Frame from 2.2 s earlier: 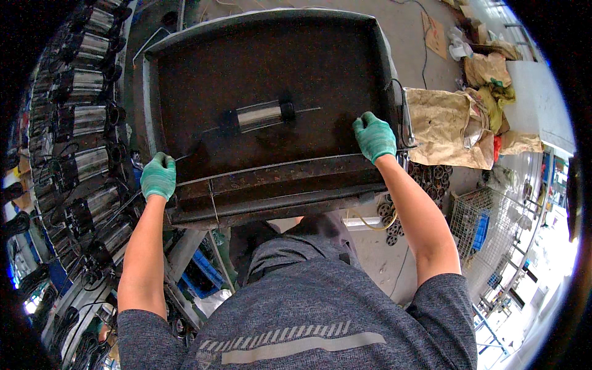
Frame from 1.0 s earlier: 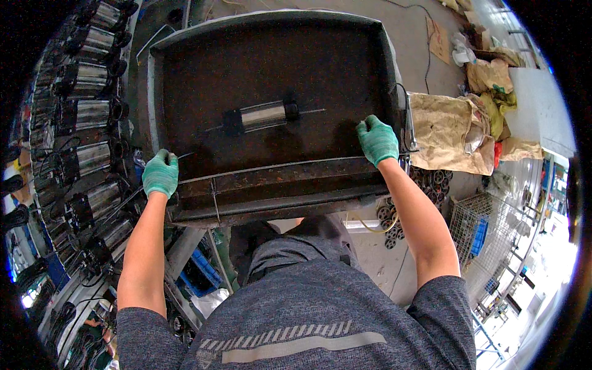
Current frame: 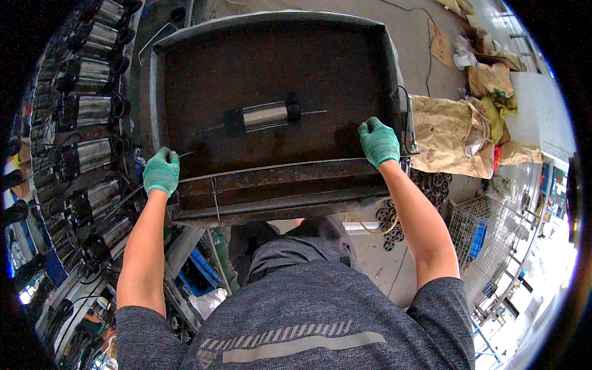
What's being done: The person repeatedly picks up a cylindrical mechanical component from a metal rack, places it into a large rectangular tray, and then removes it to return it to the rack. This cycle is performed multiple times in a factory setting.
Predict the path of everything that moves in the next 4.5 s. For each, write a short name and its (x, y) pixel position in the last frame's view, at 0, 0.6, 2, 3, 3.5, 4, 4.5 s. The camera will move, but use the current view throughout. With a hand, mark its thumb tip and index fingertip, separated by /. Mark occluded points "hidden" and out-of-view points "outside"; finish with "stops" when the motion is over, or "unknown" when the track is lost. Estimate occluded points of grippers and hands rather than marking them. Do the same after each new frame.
steel pump with black ends and cable: (265, 116) (265, 116) (261, 119) (243, 225) (256, 198) (256, 197) (257, 193)
left hand: (173, 151)/(169, 155) (174, 151)/(170, 155) (174, 143)/(174, 147) (128, 249)/(122, 239) (153, 280)/(147, 271) (183, 225)/(171, 207) (187, 197)/(188, 185)
right hand: (364, 125)/(369, 127) (365, 124)/(370, 126) (301, 103)/(308, 80) (291, 195)/(293, 182) (290, 191)/(291, 177) (289, 193)/(290, 181) (290, 193)/(294, 181)

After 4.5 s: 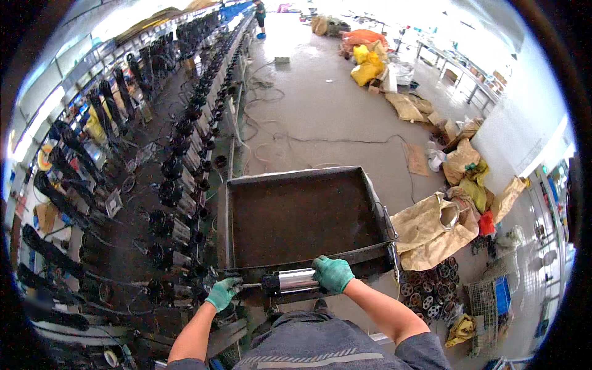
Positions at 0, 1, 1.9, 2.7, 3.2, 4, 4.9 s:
steel pump with black ends and cable: (296, 280) (299, 280) (298, 279) (300, 280) (301, 280) (308, 279) (297, 279)
left hand: (242, 287)/(243, 280) (242, 298)/(243, 285) (238, 289)/(242, 284) (242, 280)/(245, 285) (241, 281)/(244, 285) (229, 276)/(234, 284) (280, 298)/(268, 281)
right hand: (318, 273)/(320, 267) (318, 271)/(318, 267) (316, 272)/(317, 266) (317, 273)/(317, 265) (318, 272)/(320, 264) (320, 268)/(320, 264) (343, 271)/(344, 272)

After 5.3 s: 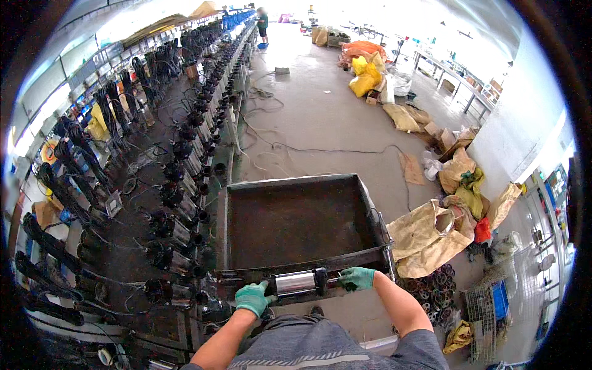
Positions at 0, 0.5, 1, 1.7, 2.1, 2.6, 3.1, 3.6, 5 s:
steel pump with black ends and cable: (295, 283) (293, 283) (296, 283) (295, 283) (295, 283) (301, 284) (292, 286) (294, 281) (332, 274)
left hand: (276, 299)/(265, 283) (276, 299)/(265, 285) (276, 299)/(265, 284) (276, 299)/(265, 284) (275, 299)/(264, 284) (239, 306)/(237, 307) (214, 313)/(227, 312) (203, 303)/(219, 308) (224, 295)/(247, 304)
right hand: (338, 278)/(338, 282) (336, 280)/(342, 287) (345, 276)/(338, 276) (337, 276)/(339, 285) (339, 276)/(332, 274) (342, 277)/(337, 270) (389, 266)/(389, 262) (362, 263)/(365, 259) (350, 274)/(352, 269)

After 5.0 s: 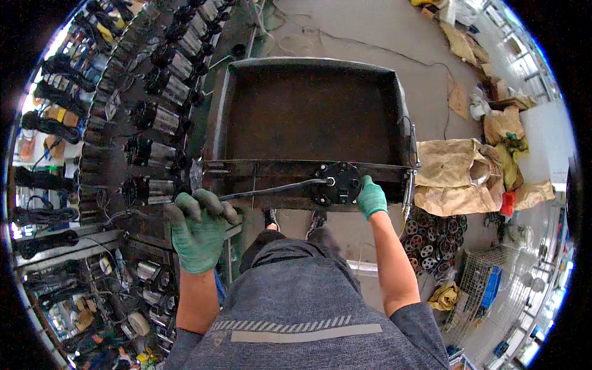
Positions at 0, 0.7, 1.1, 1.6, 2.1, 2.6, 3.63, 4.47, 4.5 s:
steel pump with black ends and cable: (336, 184) (316, 181) (274, 189) (156, 230) (140, 243) (142, 237) (148, 239) stops
steel pump with black ends and cable: (152, 191) (152, 191) (152, 191) (152, 191) (152, 191) (152, 191) (158, 187) (297, 185) (299, 185)
left hand: (168, 205)/(198, 217) (139, 212)/(164, 211) (148, 206)/(171, 209) (84, 250)/(93, 245) (103, 240)/(110, 237) (160, 235)/(154, 236) (136, 196)/(155, 194) (237, 174)/(243, 186) (239, 174)/(245, 186)
right hand: (361, 187)/(365, 182) (360, 179)/(360, 170) (319, 177)/(314, 168) (203, 216)/(200, 214) (155, 241)/(154, 237) (186, 218)/(183, 213) (269, 195)/(268, 192) (321, 187)/(332, 179) (320, 186)/(330, 178)

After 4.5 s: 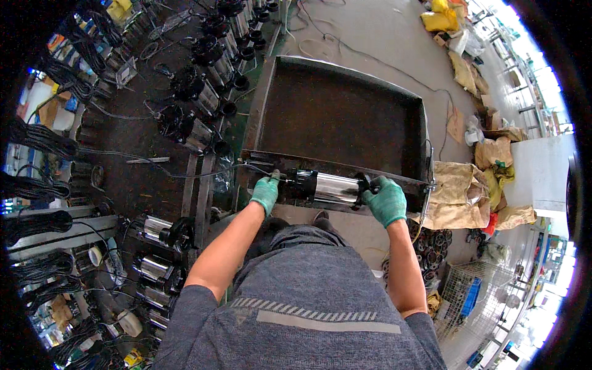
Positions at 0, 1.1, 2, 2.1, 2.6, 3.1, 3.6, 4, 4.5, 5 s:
steel pump with black ends and cable: (334, 189) (314, 180) (315, 181) (313, 180) (317, 182) stops
left hand: (278, 169)/(277, 183) (298, 192)/(277, 176) (300, 192)/(277, 176) stops
right hand: (366, 192)/(374, 186) (416, 203)/(416, 204) (369, 193)/(366, 190) (368, 190)/(367, 189) (374, 193)/(365, 198) (380, 186)/(367, 187) (366, 186)/(362, 193) (374, 191)/(367, 200) (370, 197)/(368, 188) (371, 198)/(369, 196)

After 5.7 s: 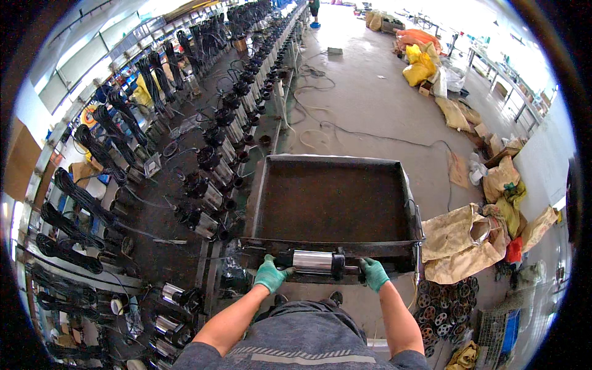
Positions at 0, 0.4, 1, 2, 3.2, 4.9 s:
steel pump with black ends and cable: (313, 262) (310, 262) (305, 259) (297, 261) (304, 263) (310, 262)
air hose with metal nozzle: (417, 260) (417, 260) (417, 260) (393, 279) (373, 287) (396, 252)
left hand: (293, 270)/(274, 260) (291, 270)/(272, 259) (285, 268)/(269, 257) (281, 270)/(263, 259) (284, 272)/(268, 259) (246, 255)/(248, 244)
right hand: (359, 259)/(356, 261) (357, 266)/(354, 264) (354, 257)/(350, 266) (380, 254)/(378, 256) (370, 264)/(368, 263) (326, 247)/(332, 247)

